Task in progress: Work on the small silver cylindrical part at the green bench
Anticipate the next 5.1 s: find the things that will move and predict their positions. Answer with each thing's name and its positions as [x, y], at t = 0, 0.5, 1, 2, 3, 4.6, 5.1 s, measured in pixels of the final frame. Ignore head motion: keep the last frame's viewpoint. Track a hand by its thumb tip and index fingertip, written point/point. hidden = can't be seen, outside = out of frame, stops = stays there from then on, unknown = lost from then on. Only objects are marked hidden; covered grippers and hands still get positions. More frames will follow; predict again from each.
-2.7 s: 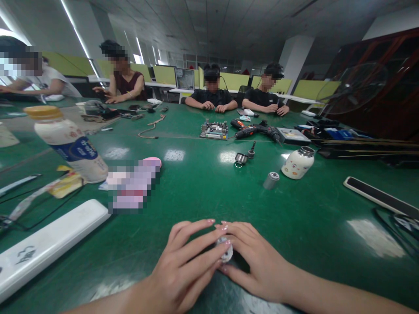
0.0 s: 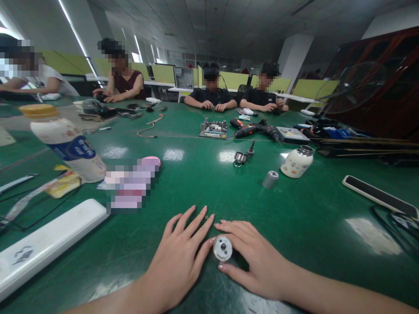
left hand: [210, 242]/[217, 219] [212, 268]/[236, 251] [212, 266]/[236, 253] [216, 258]/[219, 221] [228, 306]/[242, 253] unknown

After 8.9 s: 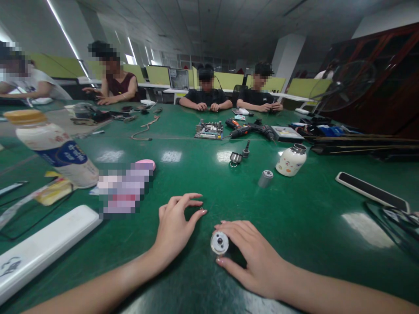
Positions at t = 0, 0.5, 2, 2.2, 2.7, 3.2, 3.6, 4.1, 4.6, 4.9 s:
small silver cylindrical motor: [219, 243] [221, 244] [220, 243] [219, 246] [219, 245] [216, 244] [216, 245] [216, 243] [213, 237] [214, 237]
tiny metal nut: [202, 208] [220, 235] hidden hidden hidden hidden hidden [228, 215] [226, 231] [229, 219]
left hand: [203, 209]/[202, 197] [217, 239]/[216, 234] [219, 240]/[224, 240] [217, 245]/[222, 239] [217, 246]/[222, 240] [227, 258]/[220, 229] [230, 260]/[217, 241] [227, 258]/[218, 241] [221, 250]/[221, 228] [221, 251]/[222, 226]
right hand: [221, 264]/[214, 237] [221, 263]/[214, 239] [217, 256]/[217, 240] [217, 261]/[215, 241] [218, 258]/[215, 245] [231, 236]/[225, 232] [220, 247]/[215, 240] [231, 221]/[226, 220] [230, 234]/[224, 230] [231, 223]/[225, 219]

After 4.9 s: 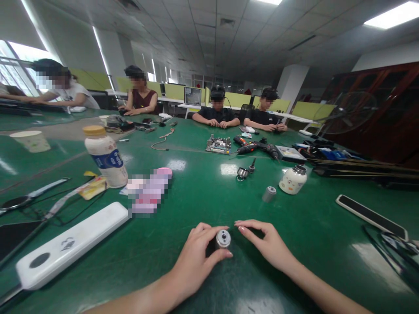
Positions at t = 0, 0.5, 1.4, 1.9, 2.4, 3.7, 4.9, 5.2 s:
small silver cylindrical motor: [223, 240] [221, 240] [218, 236] [224, 245] [225, 246] [225, 248] [225, 247] [221, 240]
tiny metal nut: [236, 226] [234, 224] [230, 221] [231, 222] hidden [227, 240] [227, 235] [232, 221]
left hand: [229, 253]/[230, 231] [230, 253]/[230, 239] [226, 247]/[226, 233] [230, 258]/[231, 239] [232, 260]/[232, 247] [233, 263]/[233, 246] [233, 262]/[233, 244] [227, 253]/[227, 236]
right hand: [239, 229]/[233, 226] [223, 237]/[218, 235] [233, 223]/[231, 221] [231, 225]/[229, 224] [223, 245]/[224, 240] [229, 237]/[228, 244] [229, 234]/[234, 232] [234, 222]/[235, 219]

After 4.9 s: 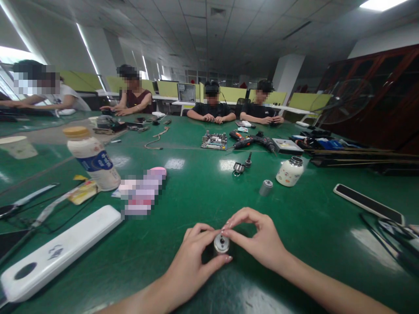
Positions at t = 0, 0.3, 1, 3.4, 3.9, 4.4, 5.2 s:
small silver cylindrical motor: [221, 245] [216, 238] [220, 242] stops
tiny metal nut: [222, 233] [228, 218] hidden hidden hidden [226, 218] [222, 236]
left hand: [229, 259]/[229, 241] [223, 251]/[223, 234] [227, 255]/[229, 237] unknown
right hand: [224, 232]/[228, 229] [229, 219]/[231, 216] [226, 232]/[223, 219] [221, 241]/[220, 240] [221, 241]/[220, 240] [228, 222]/[230, 219] [225, 232]/[224, 232]

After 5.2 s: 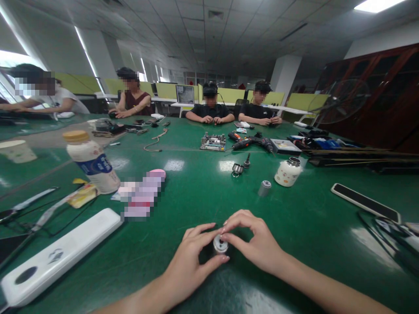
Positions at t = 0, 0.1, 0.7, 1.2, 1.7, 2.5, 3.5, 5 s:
tiny metal nut: [221, 236] [221, 236] hidden hidden [228, 222] hidden hidden hidden
left hand: [225, 259]/[228, 235] [224, 258]/[228, 235] [226, 264]/[231, 236] [226, 263]/[230, 237] [221, 253]/[222, 232] [222, 255]/[226, 234] [229, 271]/[232, 248] [223, 257]/[227, 234]
right hand: [223, 233]/[223, 233] [223, 235]/[222, 237] [220, 243]/[221, 232] [222, 243]/[221, 227] [229, 223]/[228, 212] [223, 238]/[217, 237] [214, 258]/[219, 245] [218, 243]/[219, 242]

